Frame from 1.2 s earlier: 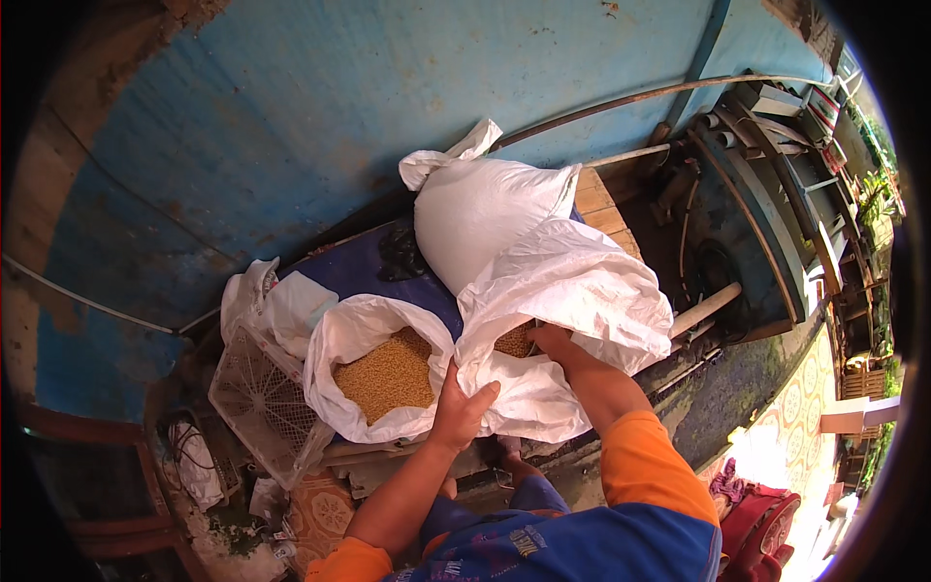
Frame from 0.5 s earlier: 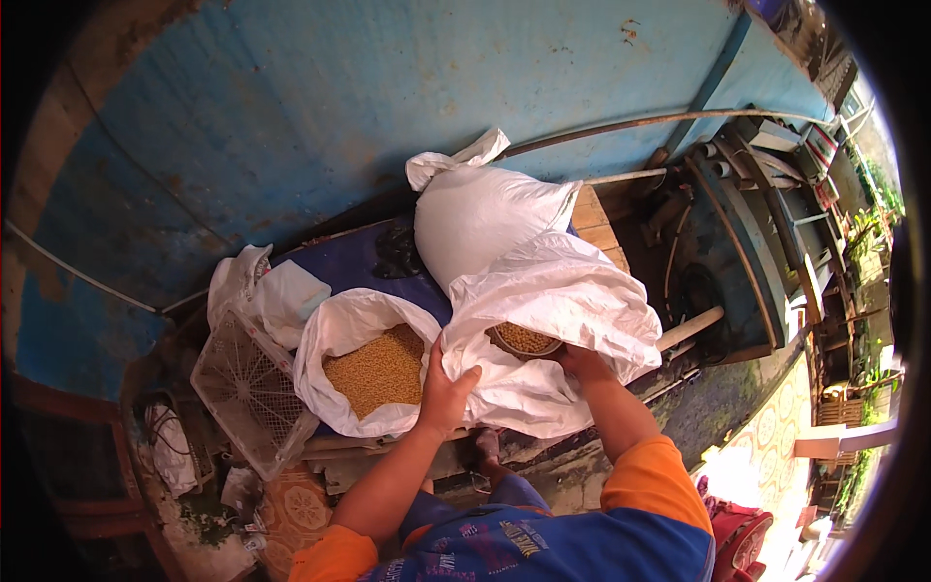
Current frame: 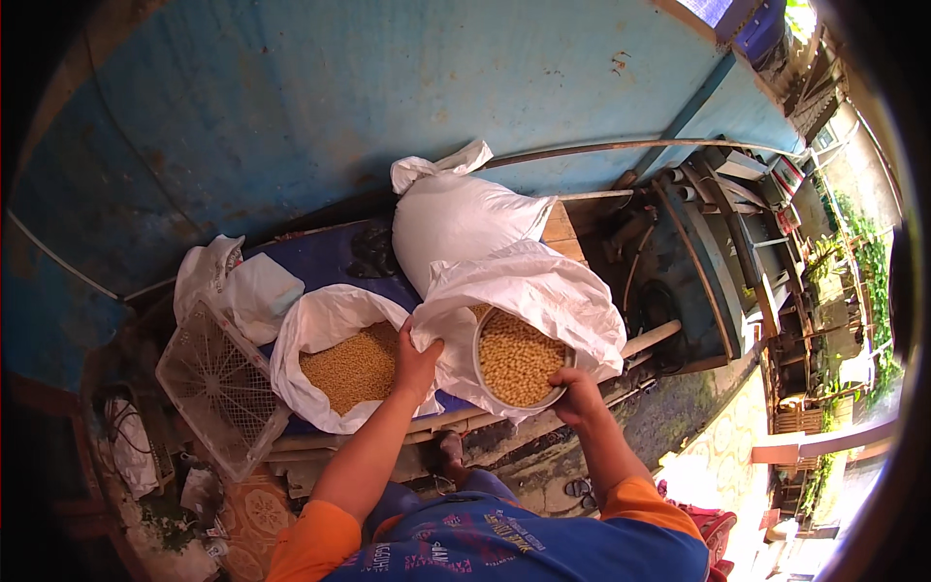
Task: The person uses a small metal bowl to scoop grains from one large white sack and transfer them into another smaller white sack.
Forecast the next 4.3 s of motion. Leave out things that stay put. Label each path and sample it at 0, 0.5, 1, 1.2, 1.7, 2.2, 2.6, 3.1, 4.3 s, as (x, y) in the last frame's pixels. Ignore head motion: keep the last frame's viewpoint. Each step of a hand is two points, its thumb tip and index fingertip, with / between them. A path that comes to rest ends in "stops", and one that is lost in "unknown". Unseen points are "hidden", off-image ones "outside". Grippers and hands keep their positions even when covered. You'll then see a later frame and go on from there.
small metal bowl: (521, 358) (401, 371) (360, 339) (364, 334) (408, 343) (409, 355) (383, 283) (402, 345) (430, 376)
smaller open white grain sack: (346, 359) (346, 359) (350, 364) (357, 362) (362, 360) (352, 369) (319, 362) (330, 366) (334, 353)
left hand: (442, 343)/(415, 317) (394, 416)/(370, 389) (331, 397)/(298, 405) (335, 395)/(303, 402) (325, 404)/(322, 392) (305, 411)/(305, 398) (244, 374)/(245, 353) (271, 398)/(238, 387) (301, 380)/(266, 358)
right hand: (551, 378)/(536, 359) (437, 390)/(428, 351) (391, 353)/(371, 318) (393, 351)/(366, 332) (426, 357)/(442, 335) (431, 372)/(425, 366) (414, 318)/(401, 307) (428, 362)/(428, 338) (460, 391)/(455, 361)

